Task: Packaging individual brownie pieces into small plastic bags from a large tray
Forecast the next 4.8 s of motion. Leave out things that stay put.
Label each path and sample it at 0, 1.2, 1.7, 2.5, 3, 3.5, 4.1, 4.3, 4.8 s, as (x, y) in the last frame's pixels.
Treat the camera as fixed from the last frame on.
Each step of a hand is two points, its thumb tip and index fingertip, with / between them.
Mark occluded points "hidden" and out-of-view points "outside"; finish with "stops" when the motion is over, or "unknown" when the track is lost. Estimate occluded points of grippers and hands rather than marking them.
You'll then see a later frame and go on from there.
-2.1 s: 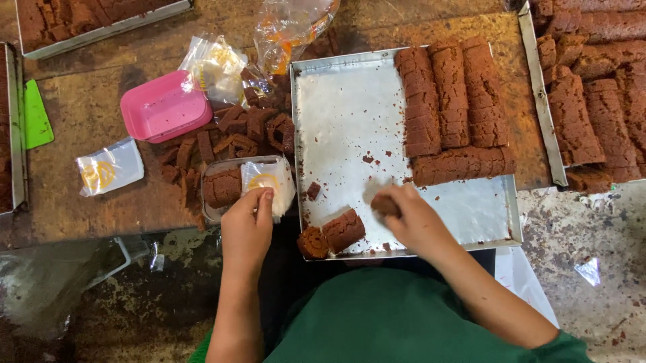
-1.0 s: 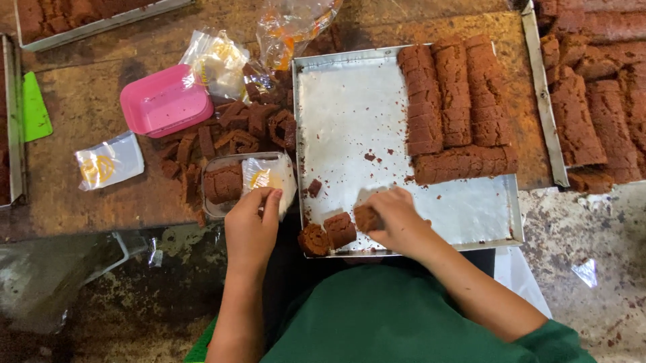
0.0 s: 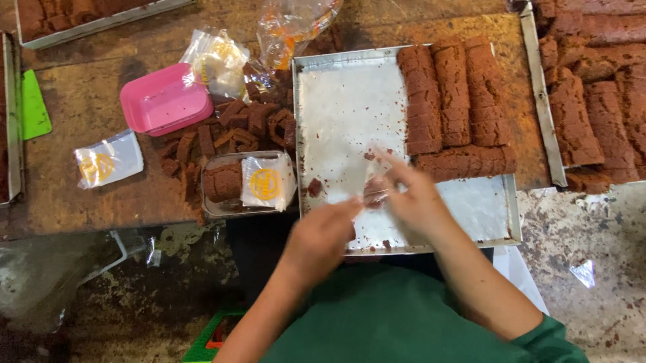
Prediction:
brownie slice: hidden (348, 206) (359, 204) (357, 267) hidden hidden hidden hidden hidden
brownie slice: (313, 236) (313, 236) (313, 236) (313, 236) (313, 236) (333, 204) (350, 188) (372, 126) hidden
brownie slice: (350, 191) (350, 191) (350, 191) (350, 191) (350, 191) (350, 191) (350, 191) (350, 191) (333, 208)
small clear bag with yellow logo: (265, 183) (337, 197) (322, 242) (356, 267) hidden hidden hidden hidden hidden
small clear bag with yellow logo: hidden (263, 181) (263, 181) (263, 181) (261, 175) (261, 182) (347, 187) (376, 127) hidden
left hand: (342, 219)/(354, 209) (332, 207)/(346, 182) (333, 209)/(323, 196) (345, 216)/(345, 219) (279, 190)/(276, 193) (287, 200)/(289, 189) (341, 225)/(359, 196) (309, 204)/(317, 197) (279, 195)/(279, 186)
right hand: (378, 184)/(370, 153) (351, 222)/(336, 199) (359, 217)/(351, 191) (365, 235)/(345, 242) (445, 123)/(472, 87) (332, 214)/(330, 195) (348, 200)/(345, 175) (395, 171)/(407, 131) (336, 221)/(341, 203)

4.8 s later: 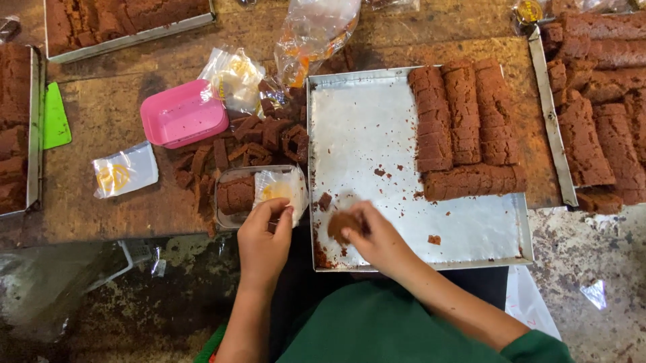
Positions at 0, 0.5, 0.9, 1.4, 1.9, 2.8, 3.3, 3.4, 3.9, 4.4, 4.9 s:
sliced brownie roll: (473, 182) (473, 182) (473, 183) (377, 224) (349, 245) stops
brownie slice: (343, 226) (348, 208) hidden hidden hidden hidden hidden hidden hidden hidden hidden
brownie slice: hidden hidden hidden (393, 184) (393, 184) (393, 184) (393, 184) (389, 186) (335, 214) hidden hidden
brownie slice: hidden hidden hidden hidden (403, 200) (356, 216) hidden hidden hidden hidden hidden
small clear bag with yellow logo: (277, 192) (340, 205) hidden hidden hidden hidden hidden hidden hidden hidden hidden
small clear bag with yellow logo: hidden (275, 199) (279, 193) (275, 192) (318, 212) (345, 205) hidden hidden hidden hidden hidden
small clear bag with yellow logo: hidden hidden hidden hidden hidden (278, 201) (279, 197) (278, 196) (326, 210) hidden hidden
left hand: (290, 212)/(290, 203) (344, 239)/(361, 217) (297, 212)/(292, 207) (290, 203)/(290, 198) (314, 226)/(323, 209) (362, 253)/(378, 245) (296, 211)/(290, 208) (293, 207)/(286, 208) (330, 227)/(338, 193) (298, 212)/(297, 203) (290, 208)/(287, 206)
right hand: (344, 238)/(350, 221) (357, 230)/(355, 192) (472, 164)/(509, 139) (382, 237)/(390, 205) (413, 202)/(408, 189) (366, 235)/(367, 186) (404, 178)/(424, 135) (388, 187)/(391, 162) (350, 228)/(346, 221) (437, 177)/(436, 154) (413, 196)/(412, 178)

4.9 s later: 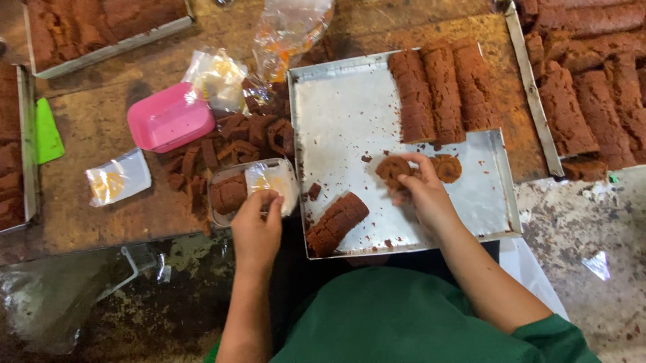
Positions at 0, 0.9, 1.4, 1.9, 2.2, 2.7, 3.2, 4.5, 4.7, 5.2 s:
sliced brownie roll: (336, 224) (336, 224) (336, 224) (336, 224) (336, 224) (334, 226) (332, 228) (323, 233) stops
brownie slice: (394, 169) (363, 213) hidden hidden hidden hidden hidden hidden hidden hidden
brownie slice: hidden hidden hidden (364, 199) (377, 176) (373, 209) hidden hidden hidden hidden
small clear bag with yellow logo: (268, 183) (338, 201) hidden hidden hidden hidden hidden hidden hidden hidden
small clear bag with yellow logo: hidden (260, 253) (263, 256) (262, 261) (291, 244) (346, 209) hidden hidden hidden hidden
small clear bag with yellow logo: hidden hidden hidden hidden hidden hidden hidden (270, 183) (269, 187) (321, 173)
left hand: (282, 200)/(280, 198) (351, 221)/(360, 199) (277, 258)/(267, 244) (258, 261)/(260, 258) (293, 240)/(300, 227) (348, 233)/(359, 209) (289, 197)/(283, 198) (287, 199)/(283, 200) (276, 197)/(278, 196) (334, 198)/(337, 171)
right hand: (402, 179)/(400, 161) (364, 229)/(352, 197) (415, 170)/(423, 132) (370, 204)/(364, 189) (382, 189)/(382, 161) (353, 227)/(347, 193) (351, 212)/(351, 188) (352, 206)/(341, 168) (352, 227)/(338, 207) (351, 213)/(345, 193)

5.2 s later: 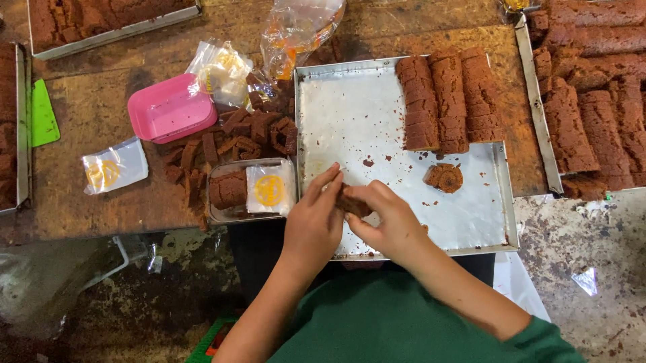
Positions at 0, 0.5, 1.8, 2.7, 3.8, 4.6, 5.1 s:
brownie slice: (444, 177) (444, 177) (444, 177) (444, 177) (444, 177) (444, 177) (340, 206)
small clear bag with yellow logo: hidden hidden hidden hidden (265, 190) (268, 185) (329, 202)
left hand: (337, 202)/(342, 176) (290, 200)/(286, 194) (287, 205)/(283, 198) (325, 217)/(335, 189) (312, 215)/(320, 186) (283, 201)/(279, 208) (331, 223)/(340, 192)
right hand: (352, 218)/(347, 198) (445, 148)/(493, 94) (437, 143)/(483, 115) (341, 228)/(336, 188) (346, 210)/(349, 192) (489, 155)/(488, 152) (346, 218)/(354, 211)

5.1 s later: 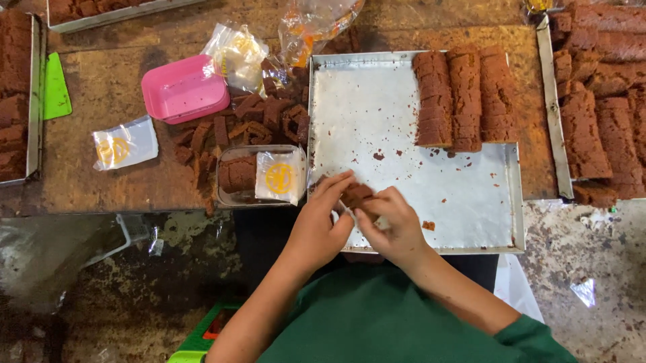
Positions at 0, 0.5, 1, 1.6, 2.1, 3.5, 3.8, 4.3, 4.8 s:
sliced brownie roll: (433, 99) (433, 99) (433, 99) (433, 99) (433, 99) (433, 99) (433, 99) (437, 95) (420, 113)
brownie slice: (355, 195) (470, 89) hidden hidden hidden hidden hidden hidden hidden
brownie slice: hidden hidden (465, 149) (436, 170) (388, 200) hidden hidden hidden hidden
brownie slice: hidden hidden hidden hidden hidden (359, 189) (374, 187) hidden hidden
small clear bag with yellow logo: (343, 192) (470, 89) hidden hidden hidden hidden hidden hidden hidden
small clear bag with yellow logo: (278, 177) (278, 177) (283, 175) (338, 189) (337, 182) hidden hidden hidden hidden
left hand: (342, 214)/(353, 183) (317, 199)/(325, 191) (283, 192)/(286, 187) (345, 203)/(349, 197) (353, 215)/(362, 185) (344, 199)/(352, 170) (378, 218)/(393, 203) (297, 194)/(293, 200) (300, 194)/(304, 190)
right hand: (357, 210)/(366, 203) (479, 164)/(479, 156) (464, 166)/(475, 157) (424, 190)/(444, 158) (386, 217)/(390, 185) (358, 207)/(356, 192) (375, 184)/(368, 165) (426, 61)/(441, 38) (394, 109)/(411, 79)

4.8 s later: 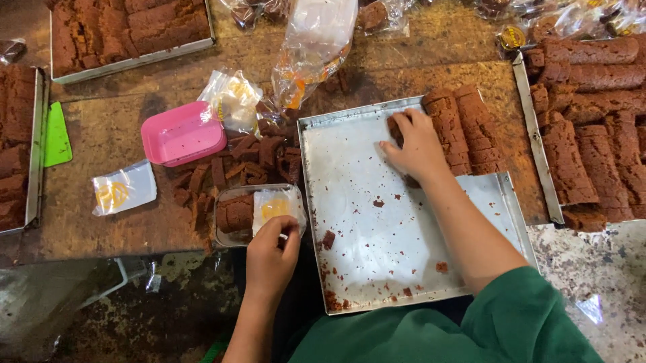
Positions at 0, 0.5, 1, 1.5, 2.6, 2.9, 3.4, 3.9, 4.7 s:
sliced brownie roll: (406, 149) (402, 247) (404, 270) stops
brownie slice: hidden hidden (401, 175) (378, 245) hidden hidden hidden hidden hidden
brownie slice: hidden hidden hidden hidden (397, 182) (354, 230) (434, 92) hidden hidden
brownie slice: hidden hidden hidden hidden (392, 219) (392, 219) (392, 219) (360, 198) (449, 125)
small clear bag with yellow logo: (276, 209) (367, 265) (347, 267) (345, 218) hidden hidden hidden hidden hidden
small clear bag with yellow logo: hidden (275, 215) (275, 215) (275, 215) (275, 216) (340, 226) (432, 90) hidden hidden
small clear bag with yellow logo: hidden hidden hidden hidden hidden (276, 216) (276, 216) (276, 215) (440, 118)
left hand: (295, 232)/(299, 227) (385, 308)/(385, 296) (361, 277)/(365, 275) (360, 245)/(371, 221) (295, 234)/(307, 215) (341, 243)/(352, 213) (314, 232)/(318, 224) (302, 232)/(306, 222) (305, 226)/(304, 212)
right hand: (382, 142)/(396, 112) (388, 216)/(387, 188) (404, 185)/(402, 165) (377, 258)/(371, 228) (390, 181)/(395, 171) (366, 242)/(362, 231) (437, 183)/(438, 150) (365, 203)/(372, 175) (436, 192)/(443, 175)

